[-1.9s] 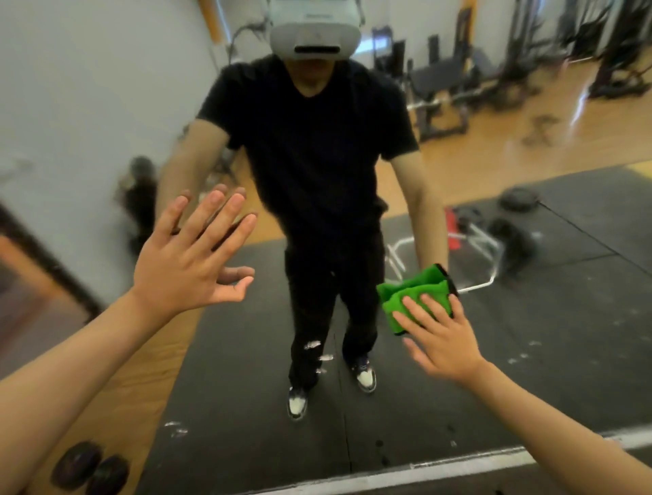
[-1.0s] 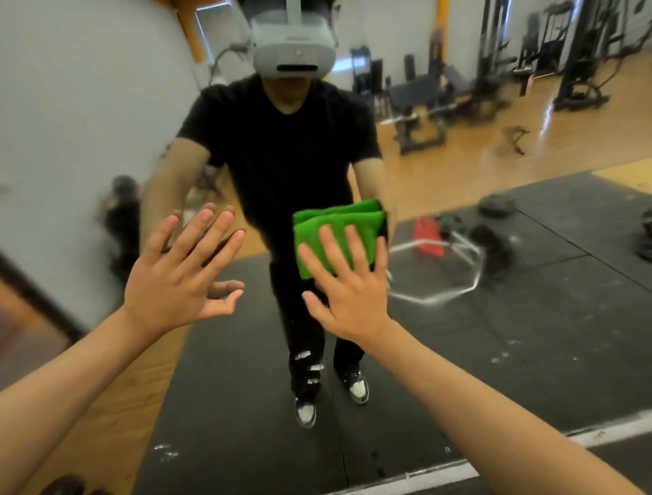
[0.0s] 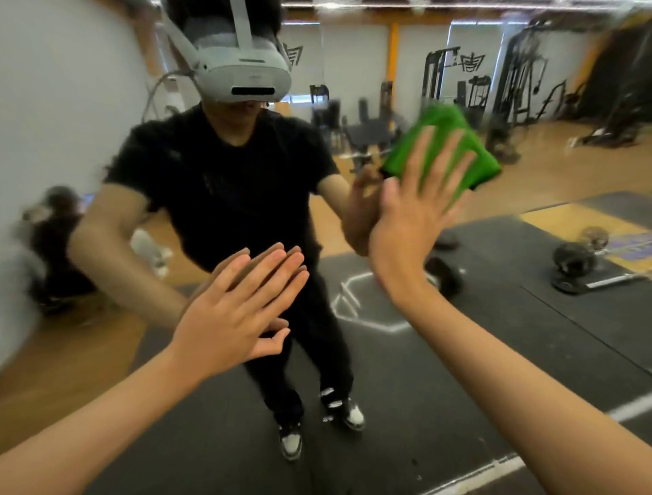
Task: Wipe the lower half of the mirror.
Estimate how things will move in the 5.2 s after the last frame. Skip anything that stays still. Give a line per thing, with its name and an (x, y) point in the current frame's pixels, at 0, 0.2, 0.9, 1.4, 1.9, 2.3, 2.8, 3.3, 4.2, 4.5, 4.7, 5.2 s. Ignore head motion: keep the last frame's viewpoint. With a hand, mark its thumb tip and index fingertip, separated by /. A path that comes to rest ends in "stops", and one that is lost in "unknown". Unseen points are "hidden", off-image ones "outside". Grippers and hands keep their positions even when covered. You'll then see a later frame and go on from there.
green microfiber cloth: (440, 153) (361, 184) (507, 164) (458, 230) (490, 228) (489, 229) (585, 151) (576, 110) (535, 108) (616, 84) (592, 65) outside
left hand: (282, 310)/(295, 257) (282, 311)/(293, 258) (281, 309)/(292, 256) (283, 310)/(294, 255) (362, 289)/(381, 244) (406, 266)/(418, 215) stops
right hand: (390, 174)/(430, 132) (340, 238)/(332, 186) (460, 189)/(498, 149) (427, 263)/(434, 221) (452, 251)/(475, 211) (453, 261)/(468, 219) (537, 169)/(573, 132) (519, 138)/(551, 89) (481, 146)/(500, 83) (560, 114)/(586, 55) (532, 90)/(561, 28) outside

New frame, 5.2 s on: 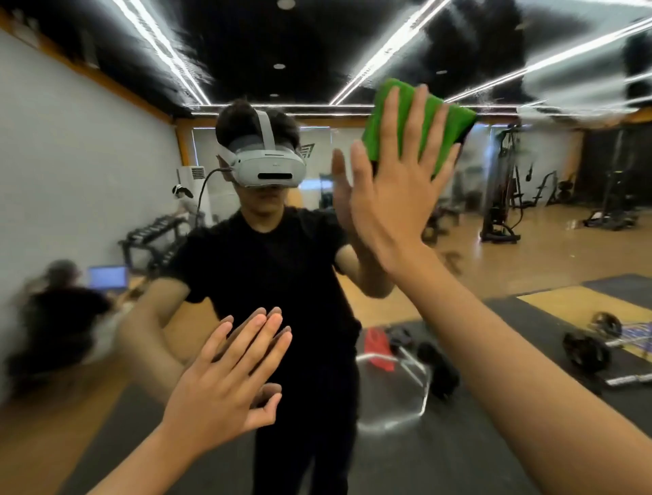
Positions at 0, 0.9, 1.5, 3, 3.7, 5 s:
green microfiber cloth: (418, 128) (467, 247) (509, 331) (429, 382) (485, 360) (490, 294)
left hand: (272, 377)/(280, 323) (270, 372)/(280, 320) (273, 378)/(279, 322) (269, 376)/(281, 324) (276, 384)/(281, 327) (397, 350)/(391, 295)
right hand: (363, 136)/(407, 90) (440, 269)/(447, 227) (492, 329)/(515, 303) (412, 403)/(413, 365) (469, 375)/(496, 346) (474, 331)/(471, 288)

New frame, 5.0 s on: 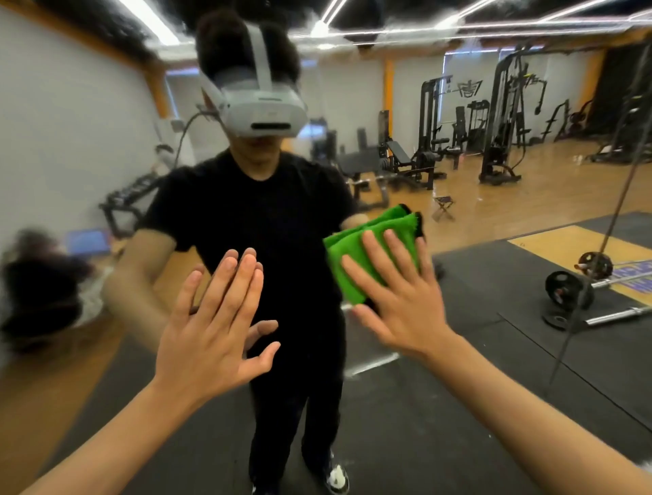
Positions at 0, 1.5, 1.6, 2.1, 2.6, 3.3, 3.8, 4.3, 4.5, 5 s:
green microfiber cloth: (374, 251) (359, 309) (435, 299) (404, 325) (402, 323) (466, 169) (480, 143) (495, 267) (426, 289) (409, 176)
right hand: (354, 295)/(350, 245) (339, 348)/(331, 306) (410, 323)/(413, 284) (384, 348)/(379, 313) (383, 351)/(372, 324) (423, 186)/(453, 137) (436, 167)/(471, 117) (460, 279)/(487, 243) (387, 300)/(415, 266) (366, 201)/(399, 151)

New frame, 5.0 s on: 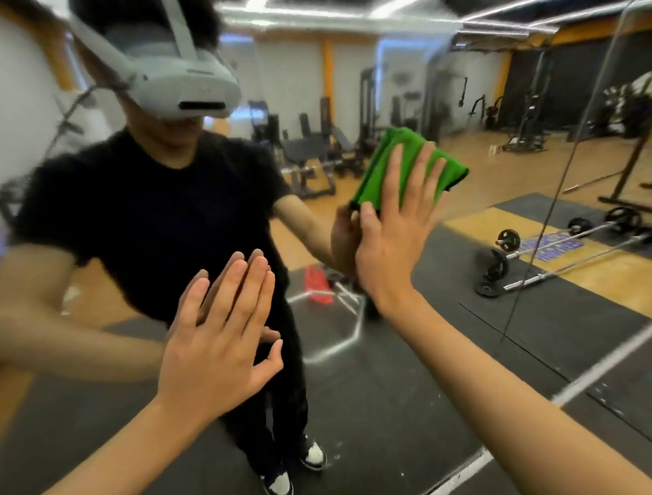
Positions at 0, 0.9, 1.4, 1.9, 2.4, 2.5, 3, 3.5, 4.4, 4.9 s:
green microfiber cloth: (410, 171) (429, 222) (563, 152) (519, 146) (485, 193) (550, 159) (547, 180) (518, 211) (433, 146) (455, 201)
left hand: (268, 324)/(255, 262) (323, 296)/(304, 236) (385, 245)/(375, 185) (384, 242)/(371, 186) (383, 243)/(373, 186) (380, 243)/(372, 187) (380, 244)/(374, 187) (375, 245)/(368, 188) stops
right hand: (369, 195)/(398, 146) (402, 258)/(405, 214) (531, 172)/(550, 133) (499, 174)/(502, 131) (468, 222)/(469, 189) (514, 178)/(530, 140) (513, 199)/(528, 162) (486, 235)/(500, 201) (422, 191)/(414, 147) (426, 235)/(435, 195)

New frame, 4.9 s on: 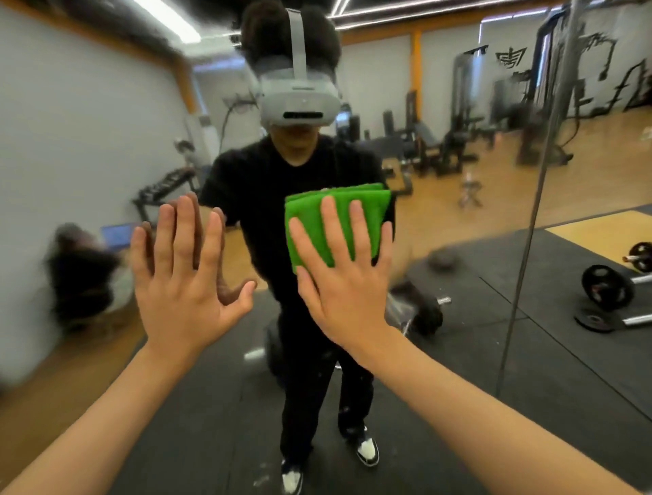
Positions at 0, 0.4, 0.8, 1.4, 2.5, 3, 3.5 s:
green microfiber cloth: (338, 223) (466, 262) (330, 351) (332, 372) (420, 389) (406, 399) (397, 401)
left hand: (246, 269)/(206, 211) (248, 266)/(203, 208) (246, 267)/(205, 209) (288, 325)/(295, 264) (344, 336)/(371, 298) (346, 334)/(372, 296) unknown
right hand: (303, 261)/(298, 216) (426, 274)/(452, 241) (322, 380)/(305, 356) (299, 380)/(325, 353) (401, 392)/(421, 373) (386, 401)/(414, 386) (378, 405)/(410, 395)

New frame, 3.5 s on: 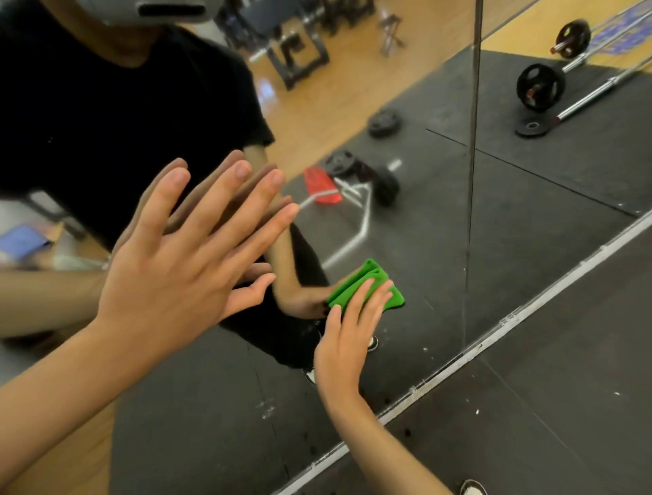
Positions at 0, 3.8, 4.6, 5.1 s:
green microfiber cloth: (366, 289) (388, 267) (350, 302) (342, 309)
right hand: (347, 302)/(378, 276) (376, 282)/(406, 255) (332, 321)/(364, 287) (320, 323)/(356, 291)

